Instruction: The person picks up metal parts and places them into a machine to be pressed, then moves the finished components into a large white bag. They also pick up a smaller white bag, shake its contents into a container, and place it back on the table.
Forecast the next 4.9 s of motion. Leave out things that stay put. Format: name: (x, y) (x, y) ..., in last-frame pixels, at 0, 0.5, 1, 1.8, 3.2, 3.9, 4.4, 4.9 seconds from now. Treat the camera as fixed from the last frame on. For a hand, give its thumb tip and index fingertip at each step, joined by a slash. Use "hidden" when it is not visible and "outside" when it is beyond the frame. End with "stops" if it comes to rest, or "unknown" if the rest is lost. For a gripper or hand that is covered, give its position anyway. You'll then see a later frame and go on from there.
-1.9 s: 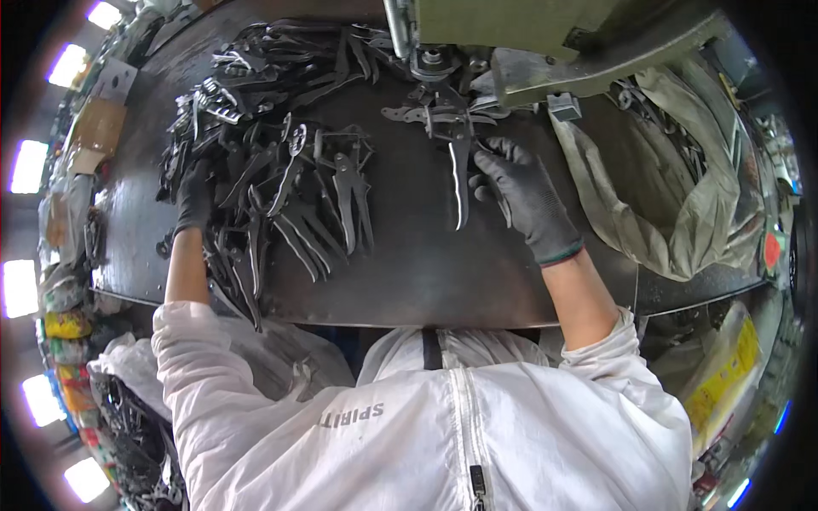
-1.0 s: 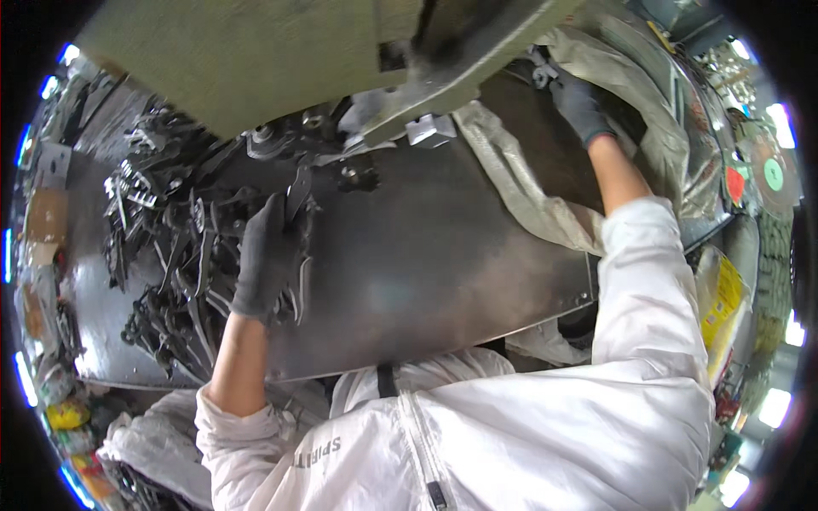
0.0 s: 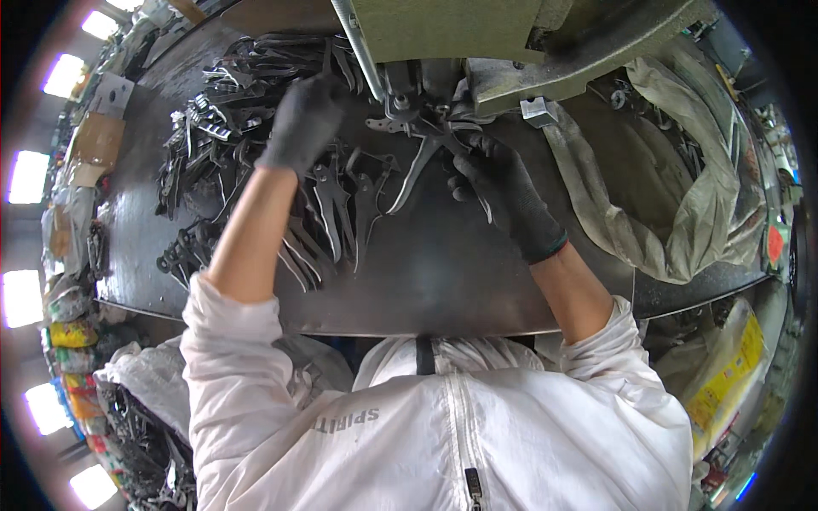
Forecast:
steel locking pliers: (437, 138) (435, 141) (431, 138) (384, 217) stops
steel locking pliers: hidden hidden hidden (600, 81) (434, 134) (429, 135) (345, 243) (345, 243)
steel locking pliers: hidden hidden hidden hidden hidden hidden (611, 74) (597, 104)
steel plier handle: (412, 176) (424, 191) (397, 160) (383, 247) (383, 247) (383, 247) hidden hidden
steel plier handle: hidden (298, 65) (424, 183) (386, 155) (410, 178) (393, 179) hidden hidden
steel plier handle: hidden hidden hidden hidden hidden (348, 173) (397, 176) (353, 156)
left hand: (343, 97)/(341, 98) (297, 85)/(303, 80) (428, 218)/(433, 178) (398, 171)/(389, 172) (290, 102)/(293, 96) (351, 201)/(359, 180) (389, 197)/(387, 180) (359, 177)/(354, 163)
right hand: (455, 155)/(448, 146) (459, 168)/(452, 146) (448, 173)/(440, 159) (605, 96)/(603, 78) (454, 154)/(448, 143) (442, 168)/(437, 162) (615, 59)/(619, 55) (614, 93)/(598, 94)

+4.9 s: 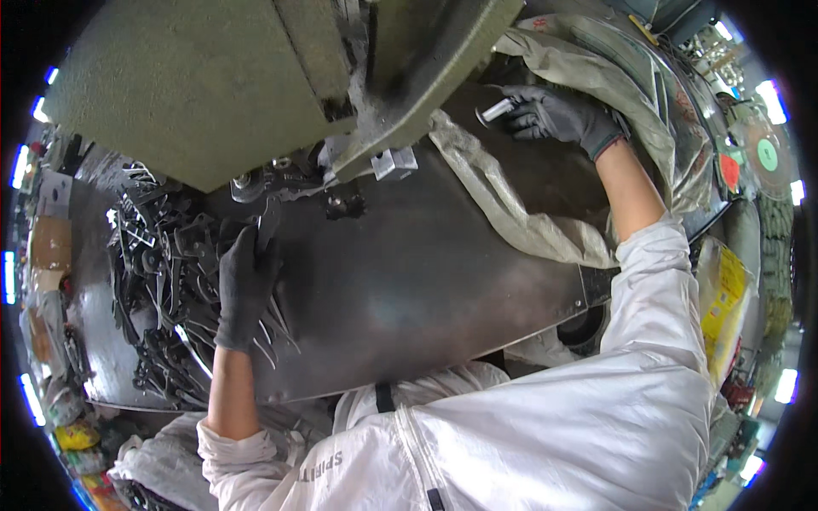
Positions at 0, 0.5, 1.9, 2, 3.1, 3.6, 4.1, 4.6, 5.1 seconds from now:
steel locking pliers: (501, 110) (488, 92) (345, 186) (344, 187) (310, 283) stops
steel locking clamp pliers: hidden hidden hidden hidden hidden hidden (430, 178) (316, 221) (324, 224)
steel plier handle: (266, 233) (291, 230) (318, 254) (316, 257) (334, 318) hidden hidden hidden hidden
steel plier handle: hidden hidden hidden hidden (277, 253) (326, 279) (297, 250) (307, 243) (312, 257)
left hand: (275, 253)/(268, 240) (292, 241)/(308, 241) (269, 202)/(269, 185) (264, 206)/(264, 189) (241, 249)/(248, 230) (348, 270)/(357, 255) (300, 250)/(311, 245) (316, 220)/(330, 215) (284, 278)/(282, 281)
right hand: (519, 92)/(504, 97) (495, 120)/(493, 93) (340, 216)/(340, 206) (335, 217)/(336, 207) (482, 71)/(492, 62) (522, 81)/(522, 75) (445, 158)/(440, 131) (346, 207)/(341, 199) (350, 218)/(345, 203)

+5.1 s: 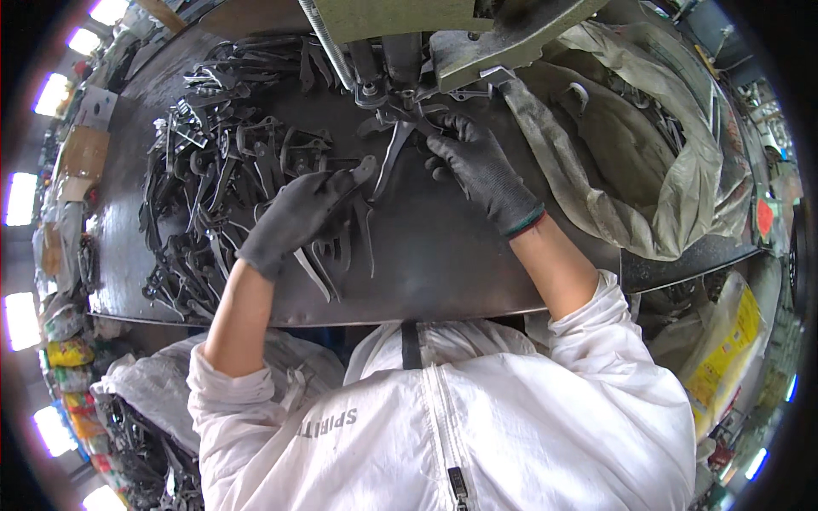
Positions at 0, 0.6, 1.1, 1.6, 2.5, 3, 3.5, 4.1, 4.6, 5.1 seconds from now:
steel locking clamp pliers: (415, 125) (414, 132) (366, 209) (366, 209) (366, 209) (366, 209) (366, 209) (366, 209) (366, 209) hidden
steel locking clamp pliers: hidden hidden (513, 97) (425, 111) (419, 119) (408, 118) (398, 133) (351, 228) stops
steel plier handle: (390, 160) (413, 176) (387, 211) (362, 248) (362, 248) (362, 248) (362, 248) hidden hidden hidden
steel plier handle: (348, 185) (338, 162) (394, 160) (389, 137) (394, 160) (387, 167) (378, 177) hidden hidden hidden
steel plier handle: hidden hidden hidden hidden hidden (316, 91) (219, 131) (419, 158) (363, 127) (370, 144)
left hand: (350, 181)/(342, 190) (334, 149)/(349, 158) (384, 158)/(389, 164) (387, 136)/(390, 139) (366, 117)/(368, 109) (302, 95)/(304, 87) (228, 128)/(223, 102) (424, 185)/(429, 153) (370, 150)/(368, 124) (378, 162)/(373, 160)
right hand: (429, 140)/(424, 127) (435, 147)/(428, 146) (520, 117)/(521, 91) (479, 112)/(471, 109) (434, 142)/(430, 133) (433, 138)/(430, 125) (422, 158)/(418, 143) (620, 57)/(634, 48) (621, 97)/(627, 86) (605, 143)/(609, 118)

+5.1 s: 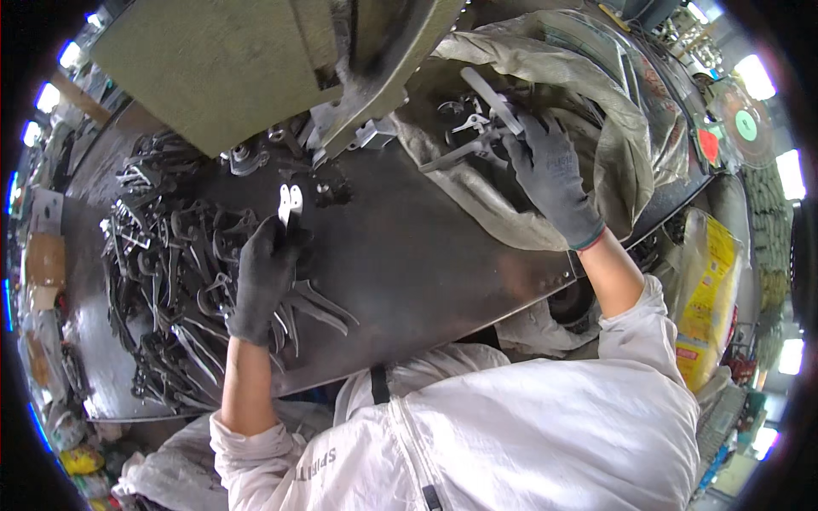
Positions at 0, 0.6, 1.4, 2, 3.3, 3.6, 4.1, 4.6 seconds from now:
steel locking clamp pliers: (492, 121) (448, 195) (319, 176) (305, 181) (251, 247) stops
steel locking clamp pliers: hidden (479, 130) (479, 130) (479, 130) (484, 114) (344, 162) (322, 172) (320, 178)
steel plier handle: (288, 217) (291, 215) (305, 200) (303, 225) hidden hidden hidden hidden
steel plier handle: hidden hidden hidden hidden (320, 221) (295, 207) (303, 198) (302, 227)
left hand: (299, 233)/(295, 231) (303, 232)/(304, 231) (304, 196)/(313, 194) (212, 164)/(219, 140) (329, 238)/(325, 221) (296, 214)/(305, 217) (298, 201)/(309, 201) (239, 155)/(238, 142)
right hand: (511, 146)/(509, 120) (458, 217)/(454, 175) (332, 181)/(328, 176) (334, 198)/(329, 188) (478, 129)/(481, 118) (371, 164)/(363, 160) (331, 188)/(325, 172) (334, 199)/(330, 188)

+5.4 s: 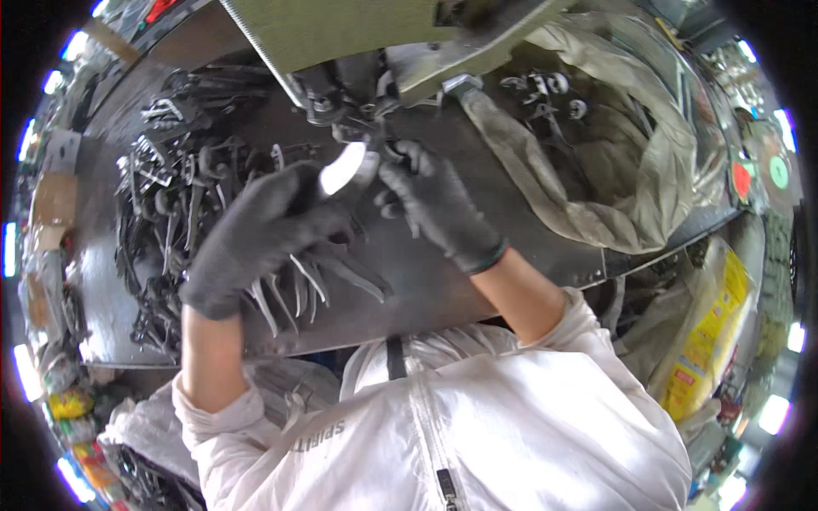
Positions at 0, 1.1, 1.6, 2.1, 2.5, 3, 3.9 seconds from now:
steel locking clamp pliers: (377, 143) (328, 201) (328, 201) (328, 201) (328, 201) (328, 201) hidden
steel locking clamp pliers: hidden (362, 131) (355, 134) (364, 142) (360, 132) (349, 153) (349, 153)
steel locking clamp pliers: (543, 100) (543, 100) (543, 100) (543, 100) (543, 100) (532, 90) (370, 126)
steel plier handle: (339, 176) (351, 156) (340, 184) (369, 195) (320, 173) (369, 193) hidden
steel plier handle: hidden hidden hidden hidden (219, 116) (223, 128) (349, 152)
left hand: (340, 209)/(334, 191) (341, 165)/(340, 158) (174, 113)/(172, 104) (192, 131)/(195, 102) (200, 124)/(211, 102) (226, 175)/(217, 136) (349, 155)/(362, 156)
right hand: (391, 167)/(382, 160) (378, 149)/(373, 135) (385, 152)/(379, 144) (389, 159)/(382, 161) (370, 169)/(361, 154) (541, 110)/(543, 83) (384, 142)/(379, 135)

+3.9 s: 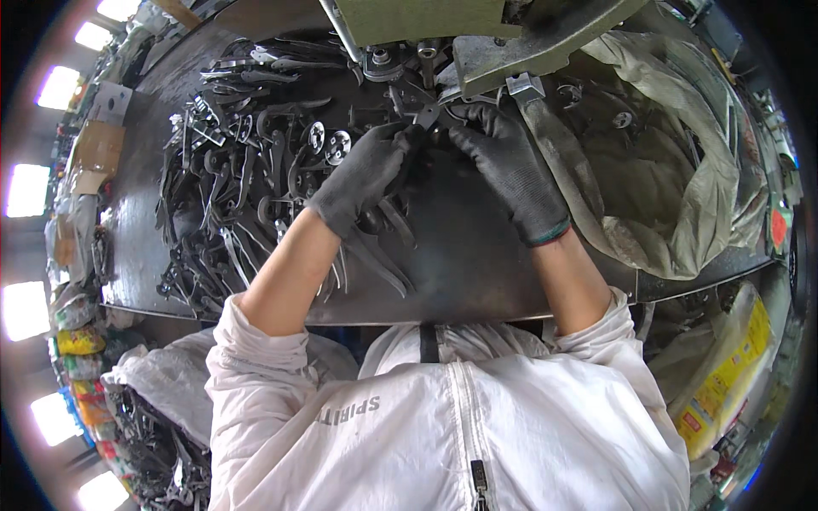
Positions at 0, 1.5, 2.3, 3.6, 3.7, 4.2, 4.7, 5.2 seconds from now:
steel locking clamp pliers: (437, 112) (396, 125) (379, 118) hidden hidden hidden hidden hidden
steel locking clamp pliers: hidden hidden (452, 112) (442, 124) (432, 126) (388, 123) (388, 123) hidden
steel locking clamp pliers: hidden hidden hidden hidden hidden (572, 73) (493, 111) (430, 108)
steel plier handle: hidden (467, 151) (414, 135) (446, 177) (427, 179) hidden hidden hidden
steel plier handle: hidden hidden hidden (202, 115) (215, 110) (401, 155) (402, 135) (403, 130)
left hand: (413, 137)/(425, 140) (439, 183)/(452, 166) (412, 140)/(413, 133) (201, 122)/(205, 130) (221, 112)/(231, 123) (411, 157)/(402, 153) (403, 146)/(406, 138) (404, 136)/(416, 131)
right hand: (448, 129)/(445, 122) (468, 151)/(458, 131) (463, 124)/(458, 113) (464, 149)/(458, 148) (466, 150)/(459, 146) (578, 79)/(571, 65) (509, 105)/(500, 91) (438, 120)/(434, 118)

